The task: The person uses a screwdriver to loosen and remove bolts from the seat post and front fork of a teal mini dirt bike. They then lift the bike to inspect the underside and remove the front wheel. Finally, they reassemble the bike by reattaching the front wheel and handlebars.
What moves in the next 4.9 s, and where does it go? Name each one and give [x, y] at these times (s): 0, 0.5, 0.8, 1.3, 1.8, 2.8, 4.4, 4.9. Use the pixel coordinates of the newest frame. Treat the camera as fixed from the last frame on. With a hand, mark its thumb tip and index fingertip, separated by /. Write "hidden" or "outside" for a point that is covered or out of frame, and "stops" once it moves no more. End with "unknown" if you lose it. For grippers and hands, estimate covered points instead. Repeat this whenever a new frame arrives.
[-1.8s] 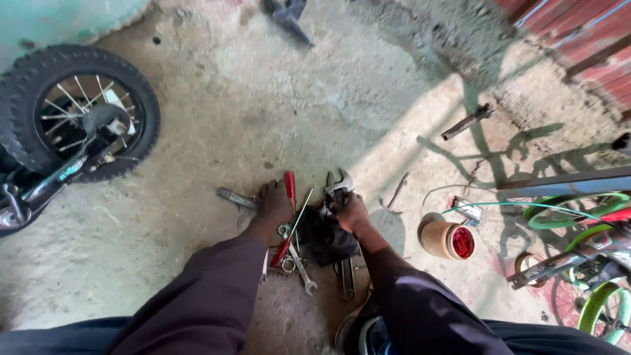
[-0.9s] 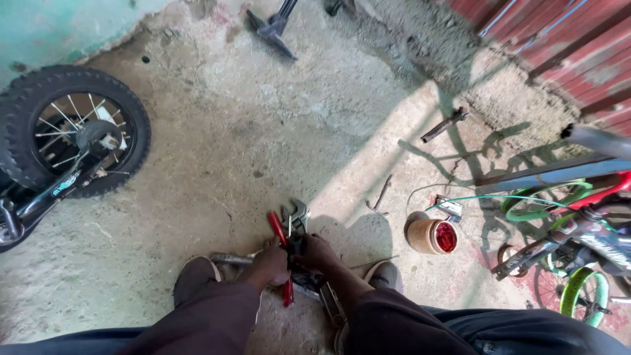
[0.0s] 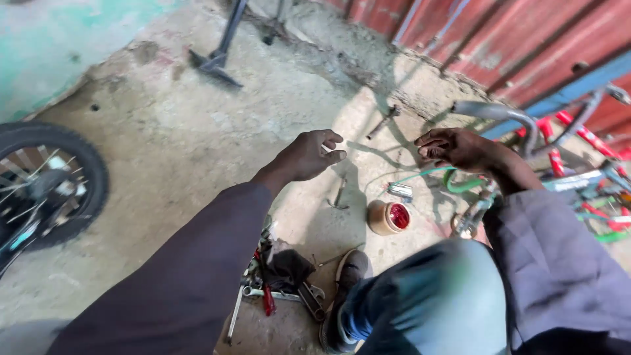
tub of red grease: [389, 218] [389, 218] [389, 218] [431, 223] [488, 232] [488, 232] hidden hidden
dark teal child's bicycle frame with handlebars: [557, 185] [557, 185] [557, 185] [557, 185] [557, 185] [549, 162] [337, 66] [275, 69]
left hand: [340, 155]/[338, 141] [464, 147]/[445, 124] [458, 152]/[443, 132] [406, 177]/[395, 167] [482, 86]/[467, 98] [543, 36]/[534, 37] [256, 83]/[249, 90] [252, 135]/[251, 141]
right hand: [423, 151]/[420, 145] [519, 171]/[514, 174] [420, 212]/[432, 200] [422, 224]/[442, 222] [563, 160]/[551, 167] outside outside outside

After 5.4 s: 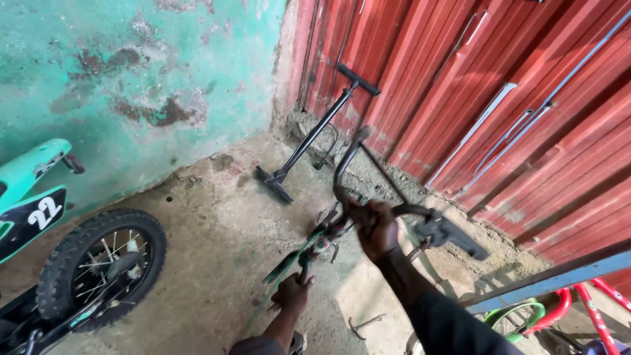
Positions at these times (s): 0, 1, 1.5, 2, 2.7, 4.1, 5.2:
dark teal child's bicycle frame with handlebars: [333, 227] [327, 281] [318, 257] [335, 254] [317, 253] stops
left hand: [313, 279]/[305, 288] [292, 240]/[302, 241] [314, 200]/[325, 207] [327, 206]/[327, 208] [291, 202]/[286, 202] [322, 231]/[324, 222] [326, 234]/[323, 227]
right hand: [371, 203]/[376, 226] [332, 257]/[334, 278] [313, 256]/[313, 252] [398, 293]/[401, 248] [357, 261]/[361, 211] [336, 245]/[344, 211] [335, 245]/[340, 213]

